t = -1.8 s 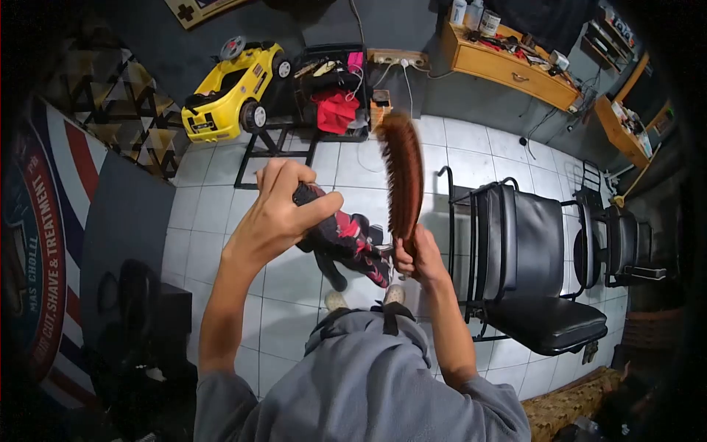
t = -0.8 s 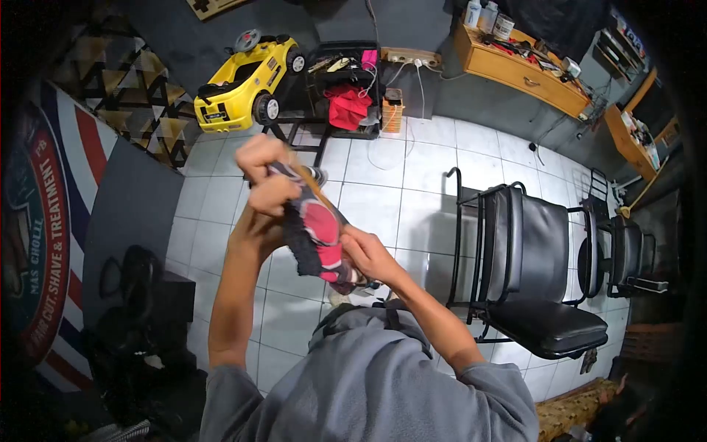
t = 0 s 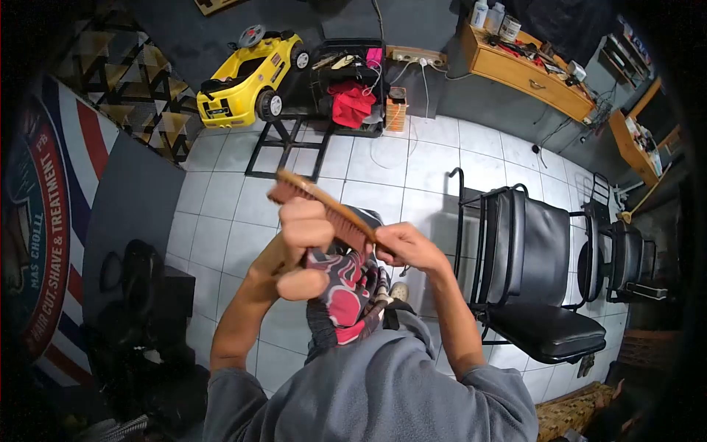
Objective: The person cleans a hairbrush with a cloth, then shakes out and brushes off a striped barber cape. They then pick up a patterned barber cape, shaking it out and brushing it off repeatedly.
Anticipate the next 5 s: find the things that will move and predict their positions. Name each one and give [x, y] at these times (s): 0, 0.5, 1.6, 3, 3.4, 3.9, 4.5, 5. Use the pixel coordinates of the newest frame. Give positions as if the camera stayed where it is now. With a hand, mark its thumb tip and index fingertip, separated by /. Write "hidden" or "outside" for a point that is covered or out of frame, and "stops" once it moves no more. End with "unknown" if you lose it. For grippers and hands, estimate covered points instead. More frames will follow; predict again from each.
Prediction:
black and red patterned barber cape: [345, 282] [342, 279] [355, 254] [337, 239] [334, 229] [348, 249] [318, 229] [301, 217]
wooden bristle brush: [328, 210] [377, 226] [341, 182] [406, 214] [379, 283] [441, 199] [405, 243] [377, 284]
left hand: [323, 269]/[306, 250] [331, 266]/[310, 250] [334, 204]/[320, 206] [321, 170]/[300, 153] [316, 156]/[298, 139] [364, 189]/[354, 199] [311, 153]/[322, 161] [290, 157]/[299, 150]
right hand: [380, 234]/[376, 254] [401, 244]/[402, 257] [370, 262]/[366, 262] [417, 245]/[410, 268] [377, 285]/[385, 291] [420, 246]/[398, 258] [409, 265]/[409, 276] [376, 282]/[380, 282]

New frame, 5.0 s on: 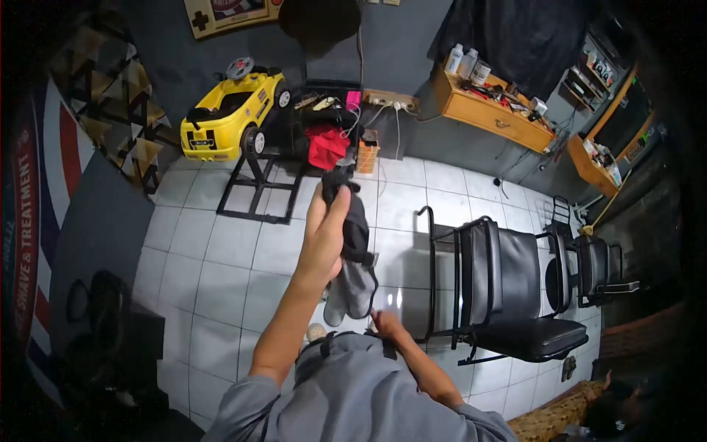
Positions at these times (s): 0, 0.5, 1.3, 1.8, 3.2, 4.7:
black and red patterned barber cape: [351, 249] [322, 292] [308, 290] [333, 302] [355, 293] [376, 253]
wooden bristle brush: [374, 317] [362, 253] [337, 279] [378, 302] [429, 248] [558, 257]
left hand: [343, 191]/[349, 186] [339, 284]/[346, 278] [321, 310]/[319, 315] [278, 303]/[280, 288] [277, 261]/[280, 237] [288, 223]/[247, 206]
right hand: [374, 315]/[376, 315] [343, 308]/[357, 305] [326, 327]/[337, 324] [406, 317]/[406, 310] [441, 284]/[442, 275] [501, 250]/[508, 239]

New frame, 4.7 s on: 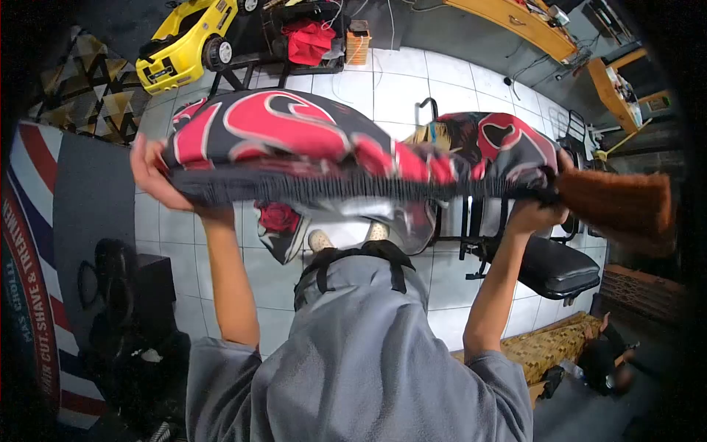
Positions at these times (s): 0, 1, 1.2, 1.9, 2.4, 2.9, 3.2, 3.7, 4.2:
black and red patterned barber cape: [348, 166] [345, 189] [352, 151] [346, 188] [349, 221] [351, 227] [346, 228] [351, 237] [345, 225]
wooden bristle brush: [608, 201] [442, 166] [568, 139] [408, 220] [404, 251] [411, 265] [427, 260] [402, 259] [402, 205]
left hand: [216, 143]/[159, 139] [279, 204]/[276, 190] [245, 142]/[226, 133] [282, 261]/[287, 249] [304, 281]/[302, 286] [306, 292]/[310, 291] [304, 292]/[307, 292] [309, 293]/[306, 295] [289, 249]/[288, 249]
right hand: [534, 168]/[543, 154] [446, 210]/[445, 194] [501, 163]/[508, 144] [431, 254]/[427, 242] [431, 262]/[422, 275] [434, 289]/[430, 294] [432, 286]/[428, 283] [414, 284]/[414, 283] [419, 232]/[424, 230]

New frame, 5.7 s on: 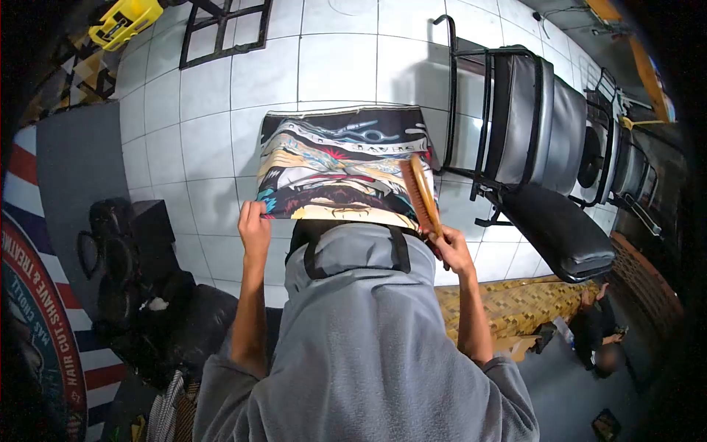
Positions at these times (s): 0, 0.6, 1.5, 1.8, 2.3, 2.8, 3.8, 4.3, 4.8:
black and red patterned barber cape: [345, 171] [343, 165] [326, 168] [336, 169] [361, 159] [346, 130] [333, 177] [337, 176] [339, 174]
wooden bristle brush: [422, 199] [480, 146] [418, 176] [437, 160] [546, 104] [556, 112] [499, 131] [475, 176] [510, 145]
left hand: [258, 215]/[261, 208] [243, 196]/[246, 184] [224, 195]/[221, 175] [239, 205]/[244, 193] [246, 171]/[241, 150] [191, 157]/[181, 128] [190, 194]/[190, 176] [207, 222]/[208, 211] [196, 173]/[197, 182]
right hand: [432, 234]/[428, 238] [458, 191]/[463, 188] [432, 225]/[437, 221] [444, 214]/[452, 202] [523, 154]/[533, 147] [535, 150]/[547, 139] [503, 174]/[508, 162] [490, 209]/[494, 208] [497, 189]/[493, 186]

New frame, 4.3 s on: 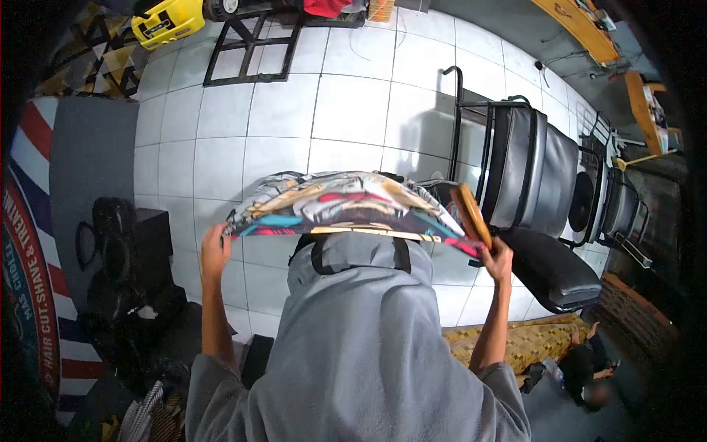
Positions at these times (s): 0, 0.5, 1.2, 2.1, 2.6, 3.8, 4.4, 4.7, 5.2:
black and red patterned barber cape: [351, 208] [356, 205] [387, 182] [407, 182] [366, 154] [389, 176] [375, 185] [370, 182] [362, 197]
wooden bristle brush: [472, 217] [503, 189] [446, 173] [363, 168] [383, 169] [595, 189] [618, 207] [517, 184] [580, 204]
left hand: [224, 234]/[227, 224] [224, 186]/[221, 194] [371, 187]/[378, 193] [383, 190]/[381, 185] [339, 126]/[354, 120] [184, 163]/[184, 146] [147, 192]/[141, 177] [199, 187]/[196, 183] [176, 200]/[174, 194]
right hand: [483, 246]/[487, 246] [490, 227]/[486, 225] [416, 192]/[410, 193] [394, 229]/[397, 206] [375, 224]/[379, 209] [561, 205]/[563, 200] [589, 212]/[589, 211] [529, 220]/[527, 219] [558, 221]/[556, 220]

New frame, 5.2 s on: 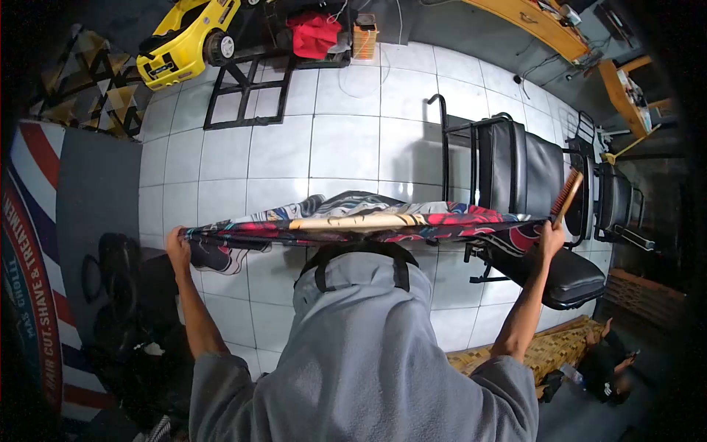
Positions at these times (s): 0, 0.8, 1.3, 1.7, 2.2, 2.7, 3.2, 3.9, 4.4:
black and red patterned barber cape: [359, 221] [383, 184] [385, 191] [371, 201] [380, 177] [371, 182] [375, 177] [413, 215] [356, 210]
wooden bristle brush: [566, 200] [489, 134] [350, 192] [402, 178] [369, 185] [418, 169] [369, 194] [380, 153] [415, 241]
left hand: [187, 233]/[185, 227] [288, 166]/[297, 161] [369, 208]/[373, 208] [351, 175]/[360, 161] [360, 114]/[369, 117] [328, 112]/[337, 108] [321, 109]/[319, 84] [391, 183]/[403, 174] [239, 192]/[194, 145]
right hand: [547, 221]/[545, 220] [471, 166]/[467, 169] [376, 241]/[374, 229] [420, 211]/[413, 214] [390, 213]/[386, 213] [429, 202]/[422, 217] [387, 216]/[392, 220] [422, 201]/[407, 216] [422, 249]/[427, 257]

